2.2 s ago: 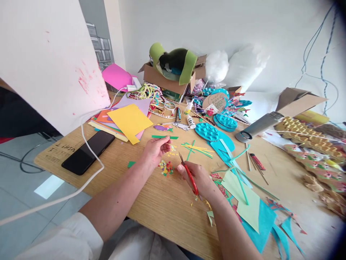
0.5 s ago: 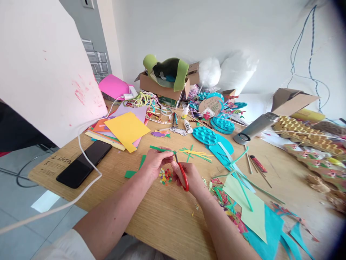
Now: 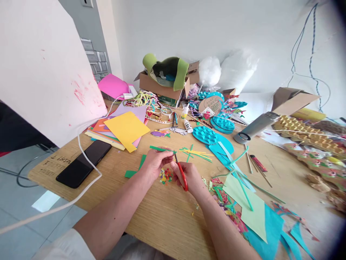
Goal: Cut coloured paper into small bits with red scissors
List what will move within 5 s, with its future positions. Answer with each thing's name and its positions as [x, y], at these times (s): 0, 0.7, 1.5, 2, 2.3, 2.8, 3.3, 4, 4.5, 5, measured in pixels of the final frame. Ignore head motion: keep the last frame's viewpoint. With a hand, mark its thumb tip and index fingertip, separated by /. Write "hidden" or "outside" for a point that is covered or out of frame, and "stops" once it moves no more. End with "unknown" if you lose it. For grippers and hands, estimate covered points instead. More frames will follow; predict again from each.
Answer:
green paper strip: [162, 149] [162, 149] [162, 150] [162, 149] [163, 150] [168, 156] [168, 155] [167, 160] stops
left hand: [174, 153]/[172, 153] [175, 153]/[172, 153] [174, 153]/[172, 153] [173, 152]/[171, 151] [168, 147]/[166, 147] [167, 156]/[167, 155] [167, 156]/[166, 156] [175, 157]/[171, 157] stops

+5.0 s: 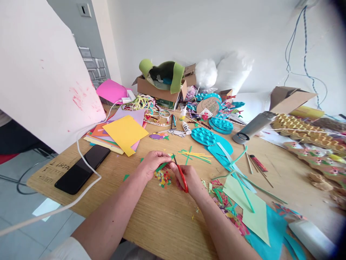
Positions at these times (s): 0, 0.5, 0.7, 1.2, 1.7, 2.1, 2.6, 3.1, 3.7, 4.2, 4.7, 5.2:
green paper strip: [165, 164] [170, 157] [170, 157] [169, 158] [169, 158] [170, 159] [170, 159] [170, 160] [170, 159] [170, 155] [171, 160] [170, 160]

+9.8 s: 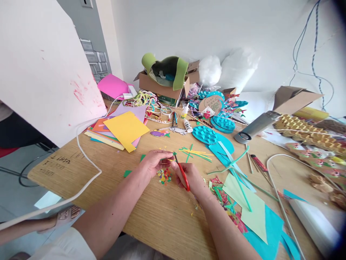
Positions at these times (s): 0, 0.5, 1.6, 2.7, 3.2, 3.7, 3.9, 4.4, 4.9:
green paper strip: [171, 156] [167, 160] [167, 161] [172, 155] stops

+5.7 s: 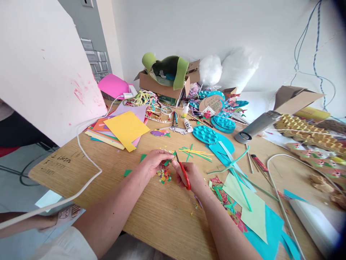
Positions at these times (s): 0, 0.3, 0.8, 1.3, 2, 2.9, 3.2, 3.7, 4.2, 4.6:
green paper strip: [168, 162] [168, 162] [167, 162] [168, 162] [172, 154] stops

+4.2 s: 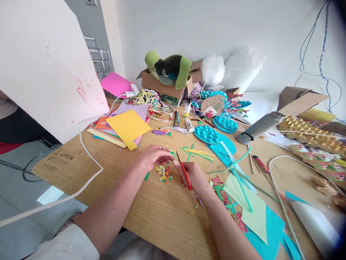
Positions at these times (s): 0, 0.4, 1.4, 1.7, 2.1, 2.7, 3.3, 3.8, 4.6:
green paper strip: [172, 153] [172, 155] [170, 159] [169, 160] [170, 159] [173, 153] stops

